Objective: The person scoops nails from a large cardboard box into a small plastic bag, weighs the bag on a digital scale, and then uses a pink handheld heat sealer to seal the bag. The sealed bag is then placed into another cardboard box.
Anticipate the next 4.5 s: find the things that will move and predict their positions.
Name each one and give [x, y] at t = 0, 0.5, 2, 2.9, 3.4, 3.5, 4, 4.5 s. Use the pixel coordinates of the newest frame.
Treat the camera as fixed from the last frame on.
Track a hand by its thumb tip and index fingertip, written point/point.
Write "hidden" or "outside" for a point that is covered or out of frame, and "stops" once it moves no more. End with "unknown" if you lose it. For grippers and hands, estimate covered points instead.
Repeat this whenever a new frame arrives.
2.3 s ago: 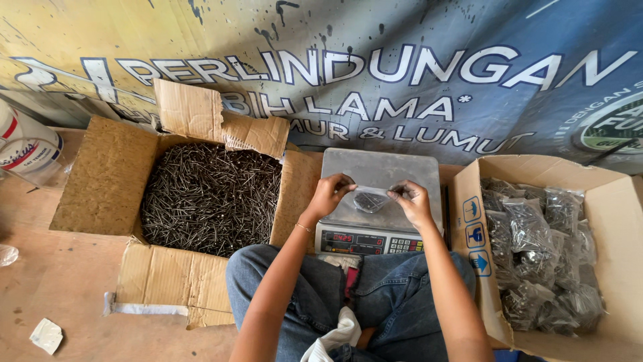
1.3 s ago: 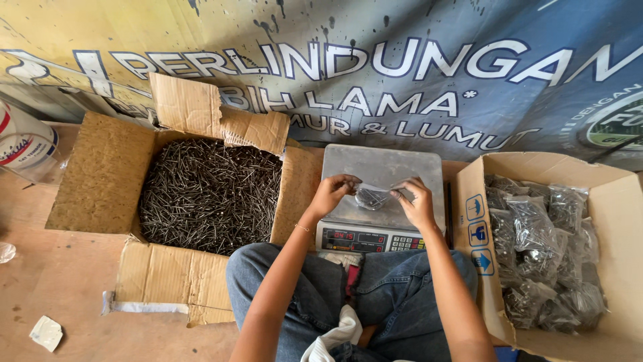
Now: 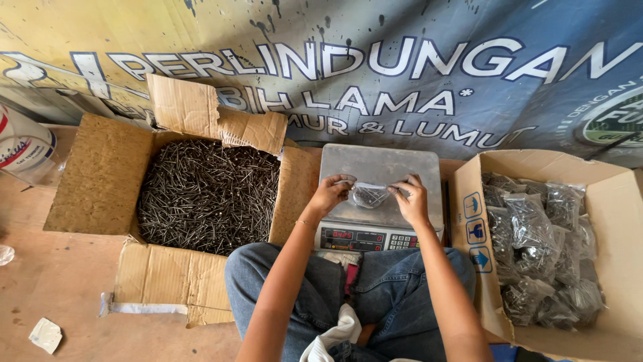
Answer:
small clear plastic bag of nails: [368, 194] [371, 194] [368, 195] [358, 193] [355, 194] [355, 194] [351, 194] [362, 196]
pink handheld stapler-like sealer: [351, 277] [351, 277] [387, 207] [370, 180] [361, 178] [360, 179] [362, 178] [374, 174]
left hand: [354, 184]/[355, 178] [361, 184]/[360, 180] [358, 184]/[355, 183] [357, 184]/[354, 182] [356, 186]/[354, 183] [357, 186]/[354, 183] [359, 202]/[358, 180] [361, 192]/[360, 178]
right hand: [387, 186]/[390, 187] [387, 183]/[390, 186] [387, 203]/[396, 193] [370, 179]/[387, 171] [370, 171]/[375, 162] [371, 168]/[372, 166] [371, 165]/[370, 170] [381, 159]/[386, 159]

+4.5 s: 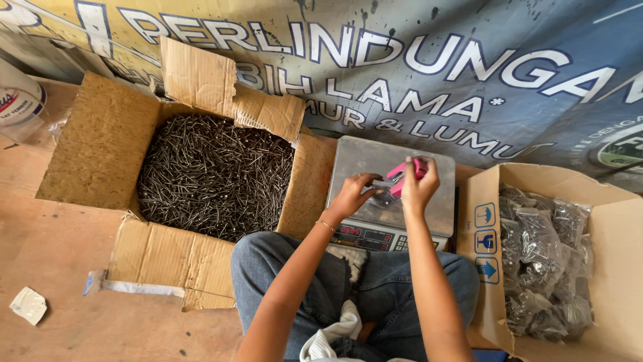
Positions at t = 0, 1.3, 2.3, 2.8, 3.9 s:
pink handheld stapler-like sealer: [406, 176] [420, 203] [392, 179] [388, 182] [385, 177]
right hand: [409, 160]/[414, 160] [410, 192]/[411, 188] [387, 179]/[397, 166] [389, 177]/[394, 167] [400, 154]/[393, 168]

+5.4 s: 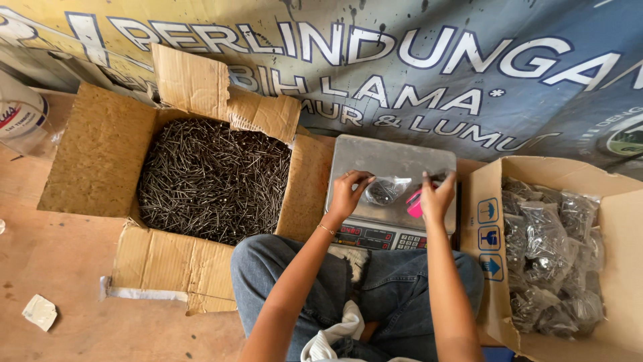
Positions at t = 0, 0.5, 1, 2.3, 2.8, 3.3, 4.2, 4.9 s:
pink handheld stapler-like sealer: [416, 203] [415, 208] [415, 208] [415, 208] [415, 208] [415, 208] [418, 184] [419, 186]
right hand: [424, 174]/[442, 169] [424, 168]/[427, 167] [403, 187]/[406, 185] [398, 185]/[402, 180] [403, 182]/[406, 184] [424, 185]/[440, 188] [404, 190]/[423, 177] [403, 193]/[422, 178]

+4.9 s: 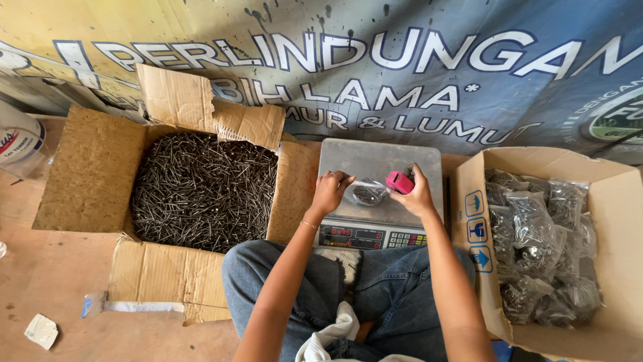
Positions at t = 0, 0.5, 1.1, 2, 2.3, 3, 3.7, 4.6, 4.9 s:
pink handheld stapler-like sealer: [400, 182] [403, 178] [415, 175] [400, 168] [395, 167] [394, 171] [388, 172] stops
left hand: [354, 179]/[350, 182] [377, 184]/[374, 179] [379, 181]/[374, 178] [376, 180]/[373, 179] [376, 181]/[372, 180] [377, 180]/[374, 179] [376, 184]/[372, 181] [377, 193]/[370, 179] [373, 186]/[370, 179]
right hand: [389, 190]/[406, 175] [388, 186]/[402, 174] [403, 168]/[409, 167] [393, 165]/[404, 170] [388, 165]/[401, 171] [389, 168]/[398, 177] [394, 161]/[393, 165] stops

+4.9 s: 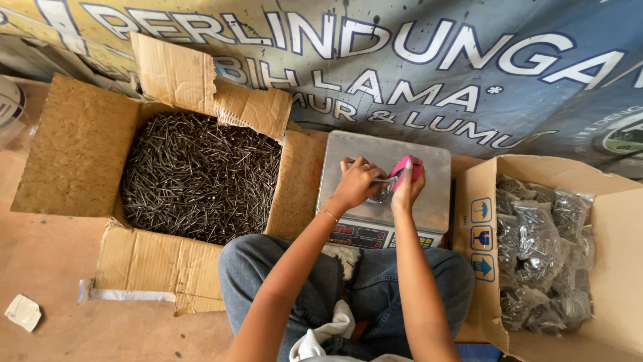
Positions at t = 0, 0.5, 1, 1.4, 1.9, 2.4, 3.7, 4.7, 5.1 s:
pink handheld stapler-like sealer: [406, 171] [411, 179] [435, 170] [414, 192] [416, 195] [418, 194] [412, 184] [393, 185] [405, 181]
left hand: [384, 186]/[381, 179] [386, 185]/[383, 179] [384, 182]/[380, 177] [379, 179]/[374, 176] [373, 185]/[374, 175] [369, 178]/[369, 173] [360, 175]/[358, 173] [365, 183]/[360, 177] [363, 180]/[362, 179]
right hand: [410, 161]/[403, 168] [408, 162]/[418, 159] [431, 154]/[462, 140] [401, 178]/[403, 172] [397, 180]/[405, 177] [397, 177]/[404, 167] [398, 168]/[415, 160] [381, 182]/[381, 180] [393, 175]/[417, 165]

